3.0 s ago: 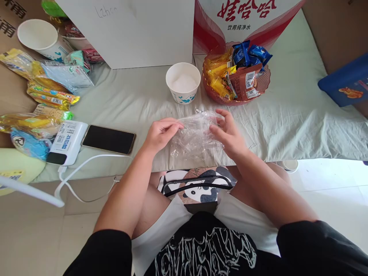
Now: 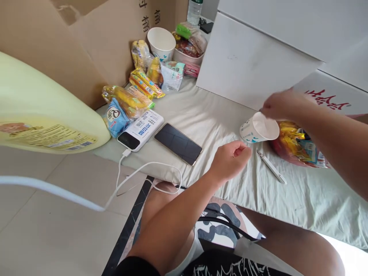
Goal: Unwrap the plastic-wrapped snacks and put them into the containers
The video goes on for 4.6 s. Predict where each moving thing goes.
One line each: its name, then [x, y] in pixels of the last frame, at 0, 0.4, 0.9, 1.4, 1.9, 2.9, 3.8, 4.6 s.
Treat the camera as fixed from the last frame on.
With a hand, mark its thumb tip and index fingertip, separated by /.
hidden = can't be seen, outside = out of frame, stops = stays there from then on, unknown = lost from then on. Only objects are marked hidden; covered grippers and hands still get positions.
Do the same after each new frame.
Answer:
yellow and blue snack packet bundle: [164, 74] [164, 74] [160, 78] [181, 83] [270, 148] [267, 159] [266, 150] [260, 146]
clear plastic wrap: [167, 76] [167, 76] [160, 78] [181, 83] [281, 136] [267, 159] [266, 150] [258, 146]
white craft knife: [271, 166] [271, 166] [271, 166] [271, 166] [271, 166] [271, 166] [264, 161] [274, 161]
left hand: [252, 151]/[246, 159] [243, 159]/[234, 163] [241, 160]/[232, 163] [245, 154]/[242, 159] [269, 167]/[255, 144] [278, 157]/[257, 146] [271, 161]/[249, 144] [266, 155]/[245, 131]
right hand: [253, 107]/[261, 107] [171, 89]/[171, 70] [168, 89]/[158, 83] [189, 85]/[185, 83] [266, 154]/[261, 153] [273, 175]/[265, 168] [269, 173]/[257, 171] [279, 169]/[271, 163]

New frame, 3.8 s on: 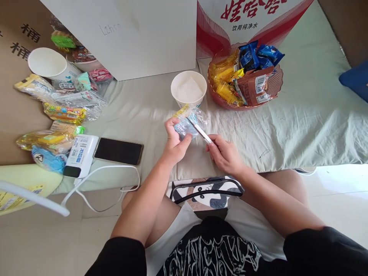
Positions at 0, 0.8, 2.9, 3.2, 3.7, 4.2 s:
yellow and blue snack packet bundle: [189, 123] [179, 123] [199, 139] [200, 138] [203, 143] [204, 148]
clear plastic wrap: [190, 123] [181, 122] [190, 147] [193, 157] [189, 154] [182, 150]
white craft knife: [201, 133] [220, 123] [230, 125] stops
left hand: [194, 134]/[177, 124] [184, 131]/[164, 112] [184, 150]/[184, 152] [185, 145]/[186, 133] [186, 133]/[185, 138] [171, 125]/[172, 128]
right hand: [207, 144]/[202, 144] [227, 130]/[222, 126] [219, 147]/[219, 151] [219, 145]/[216, 126] [210, 147]/[198, 135] [209, 151]/[210, 150]

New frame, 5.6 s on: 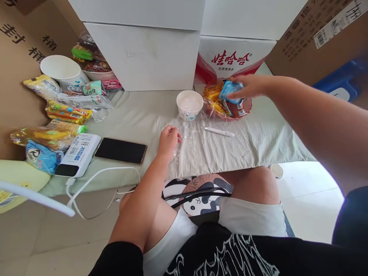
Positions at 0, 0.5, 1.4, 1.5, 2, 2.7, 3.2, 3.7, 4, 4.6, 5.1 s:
clear plastic wrap: [183, 140] [184, 145] [195, 152] [198, 151] [200, 149] [199, 150] [206, 163] [205, 149] [201, 156] [214, 148] [200, 143]
left hand: [178, 130]/[177, 133] [180, 129]/[180, 133] [198, 144]/[195, 144] [202, 143]/[197, 145] [179, 125]/[174, 129] [170, 117]/[167, 129] [190, 156]/[187, 149] [188, 143]/[171, 126] [187, 147]/[179, 134] [170, 142]/[169, 134] [169, 133]/[161, 118]

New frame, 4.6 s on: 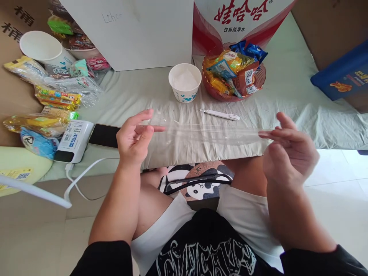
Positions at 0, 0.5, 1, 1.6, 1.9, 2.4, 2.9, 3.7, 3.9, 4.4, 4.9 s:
clear plastic wrap: [204, 134] [192, 128] [201, 161] [199, 130] [204, 122] [198, 124] [199, 131] [202, 125] [197, 124] [201, 125] [205, 115]
left hand: [152, 128]/[150, 118] [155, 117]/[147, 100] [181, 133]/[181, 121] [181, 111]/[188, 105] [202, 132]/[198, 117] [194, 122]/[189, 121] [188, 118]/[183, 121] [193, 122]/[184, 108] [194, 122]/[189, 115] [180, 111]/[181, 122] [182, 110]/[176, 111]
right hand: [269, 144]/[265, 136] [234, 116]/[241, 102] [250, 131]/[250, 129] [203, 120]/[208, 125] [210, 113]/[212, 116] [203, 122]/[207, 122] [211, 121]/[211, 125] [211, 117]/[215, 101] [206, 121]/[209, 122] [223, 107]/[218, 121] [213, 117]/[217, 120]

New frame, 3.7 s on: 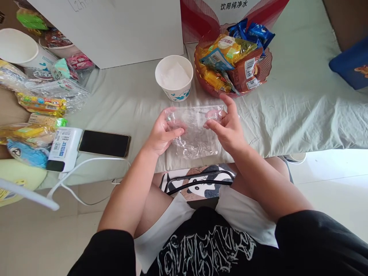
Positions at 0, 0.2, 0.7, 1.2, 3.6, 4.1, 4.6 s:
clear plastic wrap: [195, 130] [189, 130] [193, 131] [197, 118] hidden hidden hidden
light blue snack packet bundle: [27, 153] [27, 153] [27, 153] [27, 153] [2, 146] [79, 85] [180, 117]
clear plastic wrap: [27, 153] [27, 153] [27, 153] [27, 153] [2, 146] [79, 85] [180, 117]
plastic-wrapped yellow snack: [25, 134] [25, 134] [25, 134] [25, 134] outside [70, 86] [132, 70]
left hand: [183, 129]/[174, 109] [184, 128]/[180, 117] [167, 117]/[171, 127] [171, 114]/[165, 115] unknown
right hand: [203, 122]/[210, 101] [197, 127]/[202, 125] [217, 110]/[212, 125] [207, 121]/[212, 123] [27, 153]/outside [80, 106]/[83, 82] [178, 133]/[172, 128]

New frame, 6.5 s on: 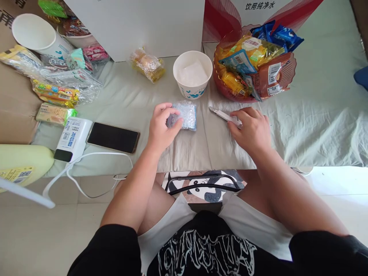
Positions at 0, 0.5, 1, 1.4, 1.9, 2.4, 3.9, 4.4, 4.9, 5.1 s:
white craft knife: [226, 117] [233, 120] stops
light blue snack packet bundle: [183, 117] [187, 119] [192, 129] [199, 130] [189, 121] [189, 118] [192, 127] [205, 126] [309, 87] [348, 39]
clear plastic wrap: [183, 117] [187, 119] [189, 126] [186, 122] [193, 118] [182, 120] [183, 147] [191, 141] [192, 136] [196, 134]
left hand: [181, 122]/[178, 117] [183, 119]/[181, 122] [182, 111]/[180, 115] [173, 110]/[173, 112] [160, 112]/[153, 107] [179, 127]/[174, 113] [178, 127]/[177, 132] [191, 126]/[183, 131] [171, 113]/[166, 119] [175, 112]/[169, 119]
right hand: [229, 121]/[228, 117] [213, 128]/[207, 124] [205, 134]/[200, 122] [207, 132]/[200, 122] [247, 115]/[242, 115] [210, 117]/[200, 100] [196, 144]/[195, 127] [200, 140]/[202, 117] [307, 102]/[317, 70] [347, 55]/[362, 32]

